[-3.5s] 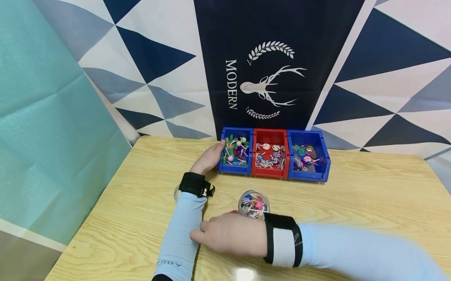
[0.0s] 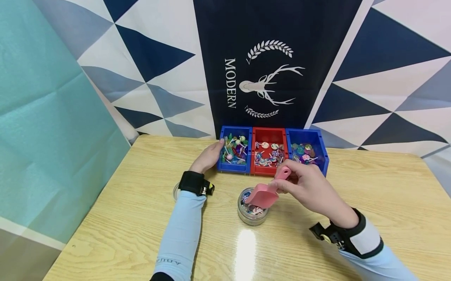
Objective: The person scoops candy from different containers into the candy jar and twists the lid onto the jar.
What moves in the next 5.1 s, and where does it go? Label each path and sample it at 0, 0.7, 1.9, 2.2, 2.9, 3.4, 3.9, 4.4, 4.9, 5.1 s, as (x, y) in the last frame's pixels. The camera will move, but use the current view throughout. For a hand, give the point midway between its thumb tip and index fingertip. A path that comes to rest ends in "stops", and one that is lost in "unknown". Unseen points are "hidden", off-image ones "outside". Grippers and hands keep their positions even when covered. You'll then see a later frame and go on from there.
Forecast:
pink plastic scoop: (266, 193) (272, 185) (270, 186) (267, 189) (298, 155) (313, 152) (307, 159) stops
right hand: (282, 183) (289, 174) (287, 166) (284, 171) (324, 153) (344, 149) (322, 156) (314, 165) (313, 170) (312, 171)

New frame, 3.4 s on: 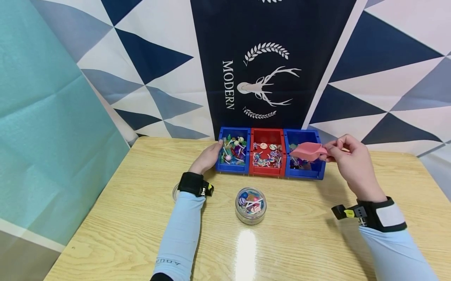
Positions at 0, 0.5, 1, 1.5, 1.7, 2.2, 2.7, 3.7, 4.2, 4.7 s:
pink plastic scoop: (310, 151) (304, 159) stops
round white jar lid: (175, 193) (175, 193) (175, 193) (175, 193) (175, 193) (175, 193) (175, 193) (193, 189) (233, 191) (253, 198)
left hand: (230, 141) (229, 142) (230, 141) (230, 141) (230, 142) (229, 141) (202, 158) (206, 189) (240, 198) (262, 210)
right hand: (340, 148) (320, 156) (312, 165) (310, 170) stops

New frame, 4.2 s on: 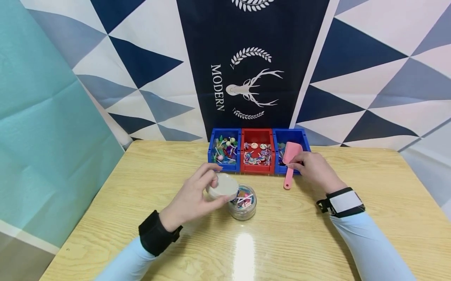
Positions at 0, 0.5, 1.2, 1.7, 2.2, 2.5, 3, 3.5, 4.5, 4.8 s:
round white jar lid: (223, 187) (243, 193) (243, 196) (242, 196) (241, 196) stops
left hand: (229, 193) (251, 204) (255, 199) (252, 192) (251, 192) (252, 196) (252, 198) (255, 199) (257, 202) (257, 203)
right hand: (296, 166) (296, 166) (295, 165) (261, 192) (256, 206) (256, 206) (253, 210) (248, 210) (244, 213) (250, 212)

